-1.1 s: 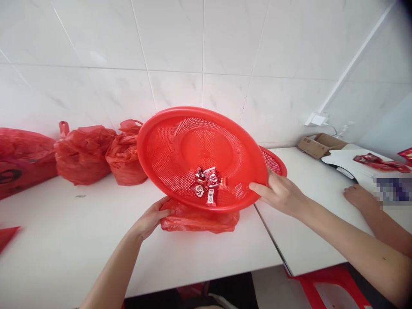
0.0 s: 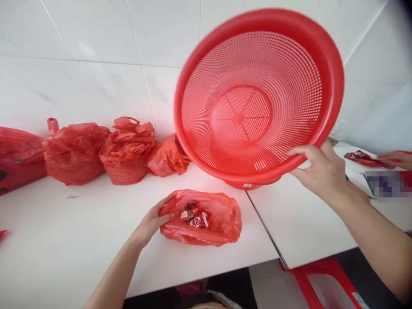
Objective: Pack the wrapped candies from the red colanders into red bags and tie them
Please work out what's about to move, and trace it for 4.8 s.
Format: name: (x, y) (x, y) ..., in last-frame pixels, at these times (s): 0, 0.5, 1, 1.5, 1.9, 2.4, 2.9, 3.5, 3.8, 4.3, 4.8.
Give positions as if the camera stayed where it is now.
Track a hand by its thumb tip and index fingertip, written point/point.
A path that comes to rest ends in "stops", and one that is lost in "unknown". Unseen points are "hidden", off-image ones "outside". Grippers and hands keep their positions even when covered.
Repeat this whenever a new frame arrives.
red plastic bag: (201, 219) (200, 218) (200, 218) (200, 218) (194, 218) (194, 222) (194, 225) (186, 217) (179, 201) stops
red plastic colander: (257, 99) (260, 154) (298, 142) (238, 155) (249, 168) stops
red plastic colander: (245, 184) (245, 184) (275, 169) (299, 159) stops
red and white candy packet: (196, 221) (196, 221) (196, 221) (196, 221) (196, 221) (196, 221) (218, 214) hidden hidden hidden hidden
red candy with yellow lettering: hidden hidden hidden hidden hidden hidden (208, 225) (209, 204) (196, 182) (182, 196) (187, 196)
left hand: (176, 211)/(175, 193) (173, 210)/(172, 196) (174, 211)/(172, 198) (172, 209)/(170, 199) (166, 211)/(156, 198) (170, 234)/(170, 230) (168, 234)/(164, 222) (182, 224)/(180, 205) (176, 194)/(176, 191) (184, 197)/(185, 200) (184, 196)/(184, 203)
right hand: (286, 160)/(289, 154) (277, 172)/(283, 172) (295, 167)/(304, 165) (267, 183)/(270, 178) (263, 192)/(270, 184) (205, 225)/(199, 217) (224, 216)/(215, 206) (204, 207)/(205, 202) (192, 186)/(192, 183) (185, 195)/(184, 194) (191, 189)/(197, 198)

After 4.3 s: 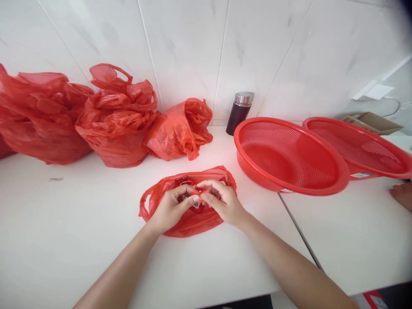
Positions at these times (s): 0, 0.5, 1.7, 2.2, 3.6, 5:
red and white candy packet: hidden hidden (221, 179) (208, 198) (218, 199) hidden
red candy with yellow lettering: (196, 194) (204, 195) (215, 204) hidden hidden hidden
left hand: (199, 196)/(201, 199) (199, 194)/(198, 204) (201, 198)/(203, 191) (205, 202)/(204, 206) (179, 187)/(181, 184) (204, 199)/(202, 201)
right hand: (201, 195)/(199, 191) (210, 185)/(217, 199) (222, 177)/(210, 183) (212, 187)/(212, 194) (213, 183)/(213, 187) (214, 186)/(212, 205)

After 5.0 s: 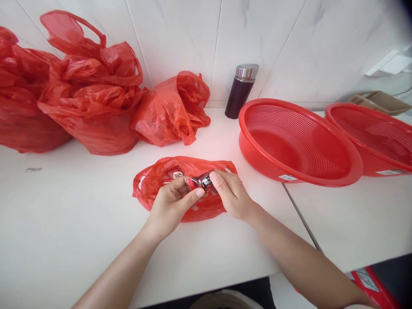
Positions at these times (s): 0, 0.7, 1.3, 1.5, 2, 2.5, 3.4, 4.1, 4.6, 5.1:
dark brown wrapped candy: (202, 181) (202, 176) (192, 187) stops
red candy with yellow lettering: (190, 176) (190, 176) (189, 185) (182, 174) (204, 183) (203, 178) stops
dark red candy with white flower emblem: (178, 175) (178, 175) (178, 175) (178, 175) (178, 175) (178, 175) (173, 178) (188, 181) (178, 176) (176, 177)
left hand: (202, 187)/(200, 189) (176, 170)/(177, 171) (185, 186)/(183, 184) (184, 178)/(180, 175) (200, 193)/(199, 190) (166, 170)/(172, 170) (174, 180)/(174, 170) (185, 179)/(182, 178) (173, 177)/(172, 168) (172, 178)/(174, 173)
right hand: (213, 172)/(211, 193) (209, 171)/(215, 186) (207, 180)/(202, 180) (203, 178)/(200, 175) (211, 171)/(209, 183) (210, 171)/(209, 178) (217, 173)/(207, 170) (199, 182)/(198, 179) (213, 177)/(204, 175) (203, 181)/(203, 176)

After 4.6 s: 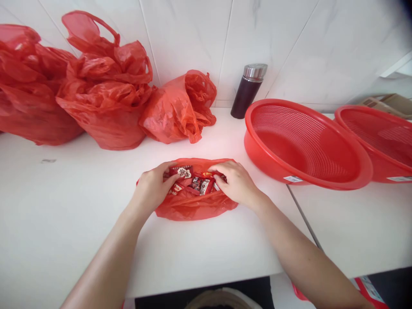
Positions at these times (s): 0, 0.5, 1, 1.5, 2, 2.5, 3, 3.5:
red candy with yellow lettering: (207, 174) (207, 174) (208, 176) (199, 177) (196, 179) (202, 174) (203, 173) (200, 169)
left hand: (178, 173)/(177, 164) (178, 174)/(179, 169) (190, 178)/(194, 174) (196, 181)/(195, 170) (198, 182)/(199, 182) (183, 171)/(184, 168) (171, 184)/(169, 186) (163, 177)/(169, 175)
right hand: (217, 175)/(209, 173) (206, 178)/(207, 174) (216, 176)/(208, 171) (212, 174)/(206, 171) (203, 181)/(200, 180) (208, 177)/(207, 175) (212, 174)/(208, 170) (214, 173)/(208, 160)

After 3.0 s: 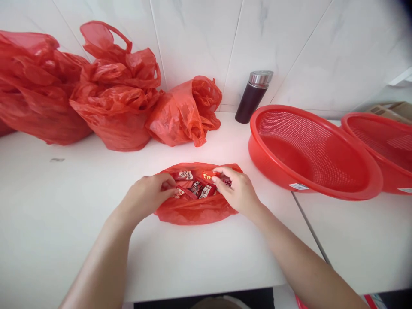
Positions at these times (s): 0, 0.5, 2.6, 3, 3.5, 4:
left hand: (175, 187)/(173, 189) (167, 180)/(173, 177) unknown
right hand: (216, 179)/(212, 174) (218, 177)/(213, 164) (411, 154)/(351, 120) unknown

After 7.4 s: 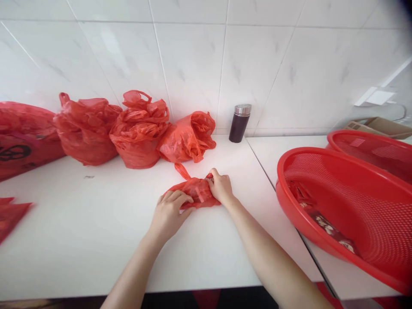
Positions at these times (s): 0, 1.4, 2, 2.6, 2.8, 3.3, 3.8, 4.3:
left hand: (189, 204)/(189, 202) (193, 210)/(194, 209) (196, 214)/(195, 208) (195, 213)/(195, 209) (195, 213)/(195, 209) (195, 214)/(194, 209) (194, 214)/(194, 209) (187, 196)/(183, 197)

